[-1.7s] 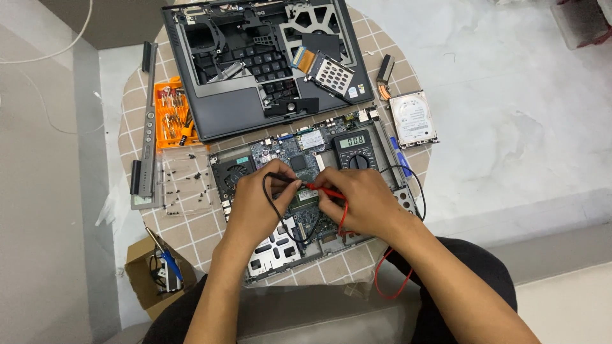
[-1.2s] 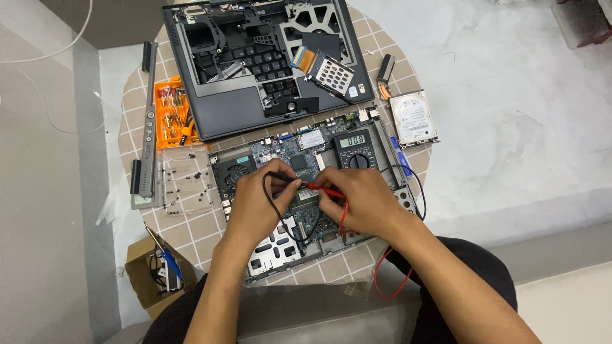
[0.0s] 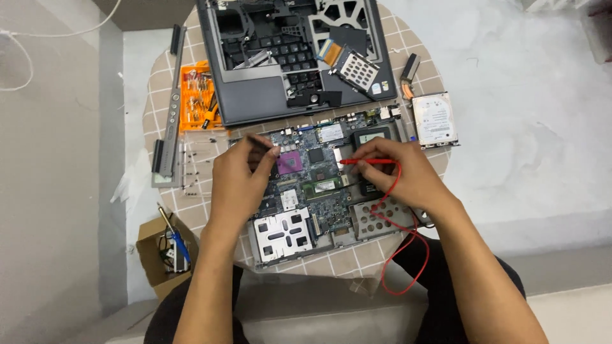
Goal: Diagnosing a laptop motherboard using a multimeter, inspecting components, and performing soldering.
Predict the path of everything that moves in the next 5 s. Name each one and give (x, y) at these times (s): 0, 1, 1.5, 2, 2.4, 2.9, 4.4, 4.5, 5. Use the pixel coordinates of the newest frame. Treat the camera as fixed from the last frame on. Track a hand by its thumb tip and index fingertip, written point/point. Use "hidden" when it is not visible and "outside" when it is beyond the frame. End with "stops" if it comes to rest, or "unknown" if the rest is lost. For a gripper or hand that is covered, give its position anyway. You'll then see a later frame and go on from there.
black multimeter probe: (262, 146) (243, 167) (252, 177) stops
red multimeter probe: (361, 161) (350, 145) (272, 186) (269, 182) stops
left hand: (275, 152)/(271, 152) (253, 183)/(242, 179) (259, 193)/(250, 188) (257, 192)/(253, 188) stops
right hand: (364, 167)/(357, 159) (352, 140)/(349, 138) (265, 190)/(273, 191) stops

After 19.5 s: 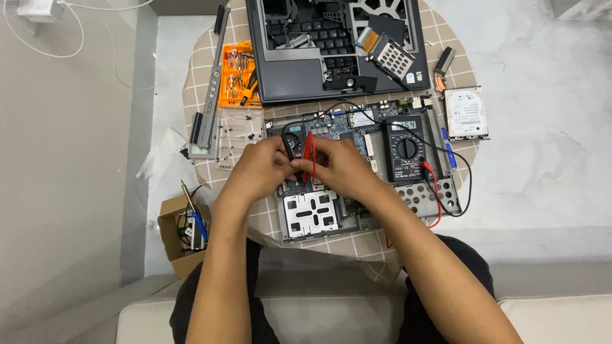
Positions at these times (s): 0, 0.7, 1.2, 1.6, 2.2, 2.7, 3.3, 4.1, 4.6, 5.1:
black multimeter probe: (290, 152) (290, 152) (289, 152) (291, 152) (335, 134) (362, 135) (333, 130) (307, 124) (278, 127) (261, 128)
red multimeter probe: (307, 158) (307, 158) (306, 157) (308, 157) (392, 136) (394, 143) (388, 142) (356, 146) (333, 149) (311, 149)
left hand: (292, 171)/(290, 164) (290, 172)/(290, 163) (291, 173)/(289, 163) (289, 170)/(290, 160) (348, 142)/(342, 135) (371, 144)/(365, 140) (341, 137)/(333, 141) (314, 139)/(307, 137) (287, 140)/(281, 138) (268, 141)/(264, 138)
right hand: (298, 166)/(307, 166) (296, 165)/(306, 165) (297, 164)/(307, 166) (299, 163)/(307, 163) (384, 138)/(388, 138) (385, 143)/(390, 144) (377, 143)/(380, 146) (348, 153)/(348, 148) (326, 157)/(325, 149) (304, 157)/(303, 152)

